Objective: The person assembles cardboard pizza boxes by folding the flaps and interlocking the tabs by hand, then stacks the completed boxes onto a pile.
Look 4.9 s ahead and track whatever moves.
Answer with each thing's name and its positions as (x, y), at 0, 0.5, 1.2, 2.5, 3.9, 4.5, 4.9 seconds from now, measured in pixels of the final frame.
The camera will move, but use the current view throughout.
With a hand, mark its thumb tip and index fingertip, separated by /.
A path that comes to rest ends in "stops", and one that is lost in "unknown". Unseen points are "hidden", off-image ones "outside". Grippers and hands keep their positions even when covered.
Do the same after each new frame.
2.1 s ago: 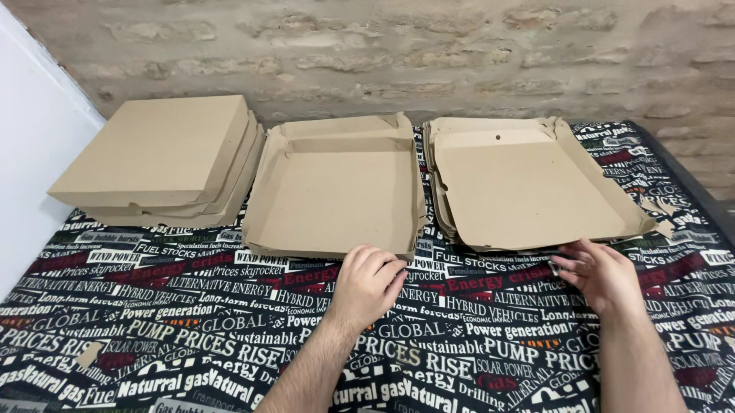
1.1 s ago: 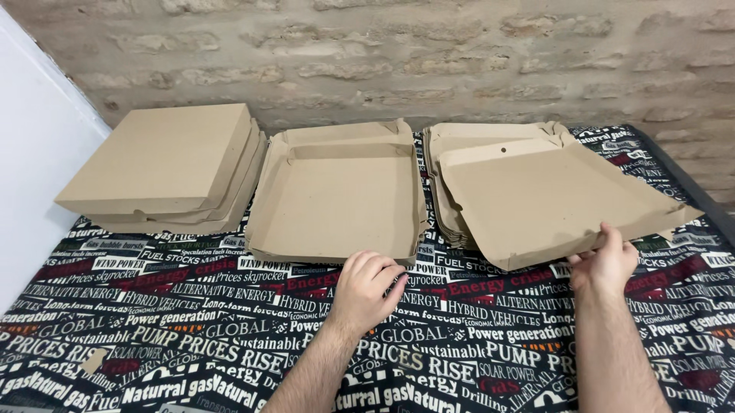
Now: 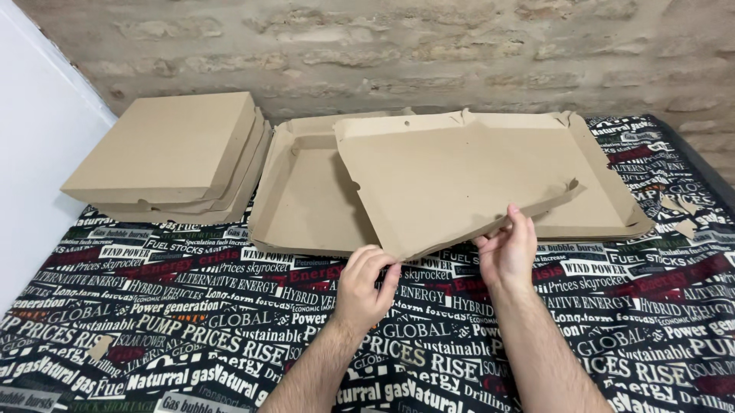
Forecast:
cardboard pizza box lid: (442, 181) (448, 180) (442, 173) (467, 184) (467, 176) (457, 171) (447, 173)
left hand: (400, 264)/(399, 259) (402, 263)/(400, 261) (374, 248)/(362, 230) (313, 231)/(329, 222) (412, 272)/(403, 269) (361, 242)/(357, 227) (340, 234)/(335, 220)
right hand: (512, 210)/(512, 212) (511, 216)/(513, 213) (507, 216)/(512, 210) (537, 206)/(528, 205) (504, 224)/(495, 213) (495, 234)/(484, 221) (571, 249)/(499, 181)

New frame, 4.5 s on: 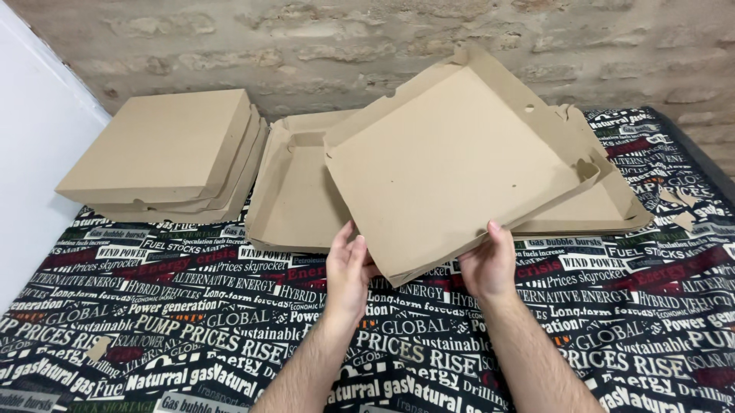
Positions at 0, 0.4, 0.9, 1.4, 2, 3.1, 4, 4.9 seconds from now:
cardboard pizza box lid: (454, 166) (443, 169) (459, 218) (457, 170) (460, 185) (460, 169) (448, 218) (460, 172)
left hand: (358, 239)/(354, 224) (336, 231)/(332, 217) (346, 233)/(344, 217) (340, 235)/(346, 229) (419, 280)/(420, 279) (380, 253)/(366, 230) (334, 236)/(336, 216) (423, 280)/(418, 267)
right hand: (493, 229)/(482, 216) (568, 243)/(496, 176) (581, 204)/(556, 208) (540, 204)/(523, 204) (513, 212)/(510, 210) (513, 216)/(506, 206) (564, 206)/(532, 197) (512, 209)/(505, 209)

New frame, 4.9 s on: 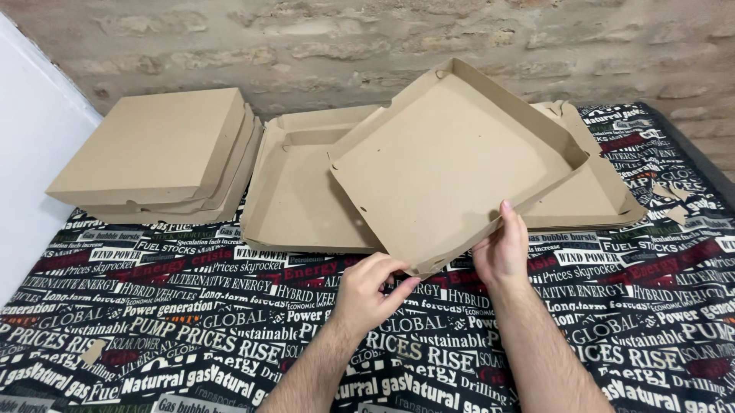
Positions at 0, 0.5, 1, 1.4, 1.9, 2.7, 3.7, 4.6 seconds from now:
cardboard pizza box lid: (454, 169) (457, 163) (501, 151) (550, 121) (479, 77) (321, 135) (334, 187) (347, 191)
cardboard pizza box base tray: (308, 193) (308, 193) (308, 193) (308, 193) (309, 203) (294, 216) hidden hidden
left hand: (418, 277)/(413, 264) (414, 275)/(406, 266) (356, 258)/(348, 241) (276, 259)/(250, 231) (280, 262)/(260, 252) (286, 264)/(270, 255) (275, 263)/(244, 233) (291, 271)/(270, 233)
right hand: (507, 205)/(499, 205) (502, 215)/(497, 209) (547, 204)/(547, 202) (605, 172)/(598, 194) (495, 108)/(508, 101) (347, 149)/(344, 123) (335, 247)/(320, 226) (443, 194)/(442, 185)

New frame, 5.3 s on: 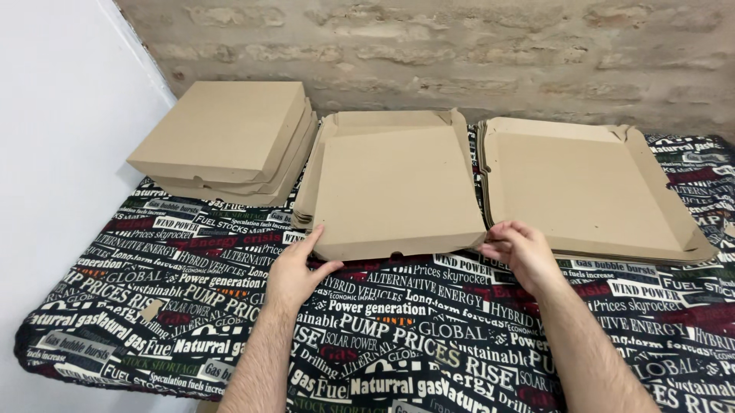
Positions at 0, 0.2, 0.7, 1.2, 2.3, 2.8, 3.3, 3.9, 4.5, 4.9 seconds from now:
cardboard pizza box lid: (397, 192) (395, 194) (391, 182) (301, 120) (218, 118) (210, 113) stops
cardboard pizza box base tray: hidden hidden hidden (390, 174) (390, 174) (390, 174) (390, 174) (388, 167) (414, 166) (465, 212)
left hand: (341, 266)/(321, 224) (321, 241)/(317, 227) (343, 234)/(331, 232) (271, 175)/(246, 191) (206, 156)/(202, 165) (206, 144)/(172, 170) (402, 219)/(396, 211) (418, 215)/(414, 217) (440, 206)/(442, 203) (450, 280)/(429, 251)
right hand: (487, 232)/(487, 233) (474, 231)/(479, 245) (472, 240)/(476, 251) (457, 259)/(451, 270) (445, 291)/(442, 294) (443, 292)/(441, 294) (439, 294)/(438, 295) (434, 293)/(433, 295) (517, 220)/(491, 231) (548, 214)/(519, 226)

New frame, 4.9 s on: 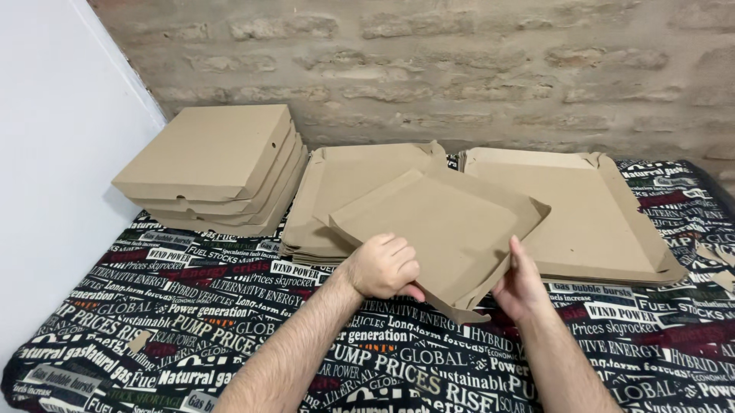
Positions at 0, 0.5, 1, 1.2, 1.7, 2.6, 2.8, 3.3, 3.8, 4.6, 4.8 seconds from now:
cardboard pizza box base tray: (442, 235) (474, 217) (480, 209) (479, 209) (462, 220) (477, 207) (476, 208) (475, 206) (468, 217) (463, 221) (455, 218)
left hand: (428, 301)/(408, 273) (434, 292)/(421, 281) (421, 279)/(423, 272) (420, 278)/(418, 261) (379, 265)/(373, 259) (424, 287)/(418, 280) (421, 284)/(415, 283) (433, 293)/(420, 266) (392, 273)/(386, 265) (382, 261)/(358, 229) (384, 256)/(366, 239)
right hand: (524, 235)/(499, 248) (522, 243)/(519, 245) (507, 245)/(508, 242) (506, 247)/(509, 244) (597, 252)/(542, 227) (495, 249)/(503, 244) (493, 250)/(502, 243) (489, 250)/(500, 241) (581, 253)/(529, 233) (530, 242)/(518, 238) (507, 255)/(504, 251)

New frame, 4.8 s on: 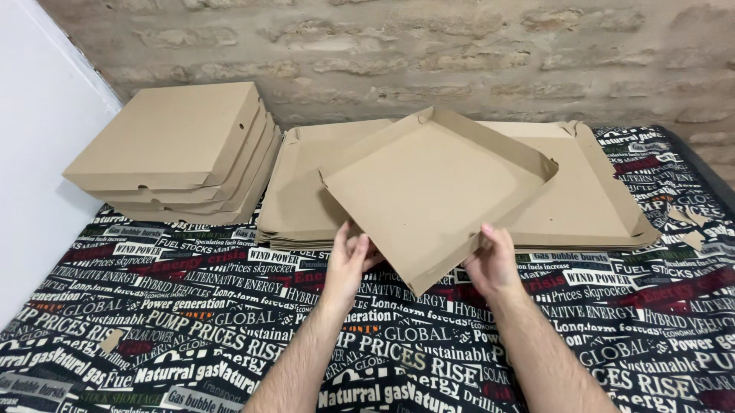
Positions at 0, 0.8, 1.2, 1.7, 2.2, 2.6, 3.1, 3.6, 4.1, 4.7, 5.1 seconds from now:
cardboard pizza box base tray: (434, 195) (426, 244) (421, 222) (462, 186) (452, 188) (448, 188) (429, 194) (407, 211) (367, 212) (350, 198) (351, 197)
left hand: (364, 237)/(344, 221) (331, 230)/(335, 230) (297, 218)/(336, 219) (405, 278)/(394, 242) (402, 265)/(392, 252) (403, 266)/(394, 257) (332, 238)/(283, 209) (348, 257)/(306, 210) (354, 259)/(317, 228) (361, 258)/(354, 248) (359, 256)/(352, 248)
right hand: (487, 229)/(484, 226) (528, 213)/(506, 215) (512, 199)/(505, 208) (513, 211)/(518, 220) (488, 217)/(494, 212) (484, 218)/(490, 211) (530, 205)/(502, 202) (488, 208)/(481, 214) (433, 283)/(448, 206) (499, 240)/(503, 220) (507, 247)/(512, 232)

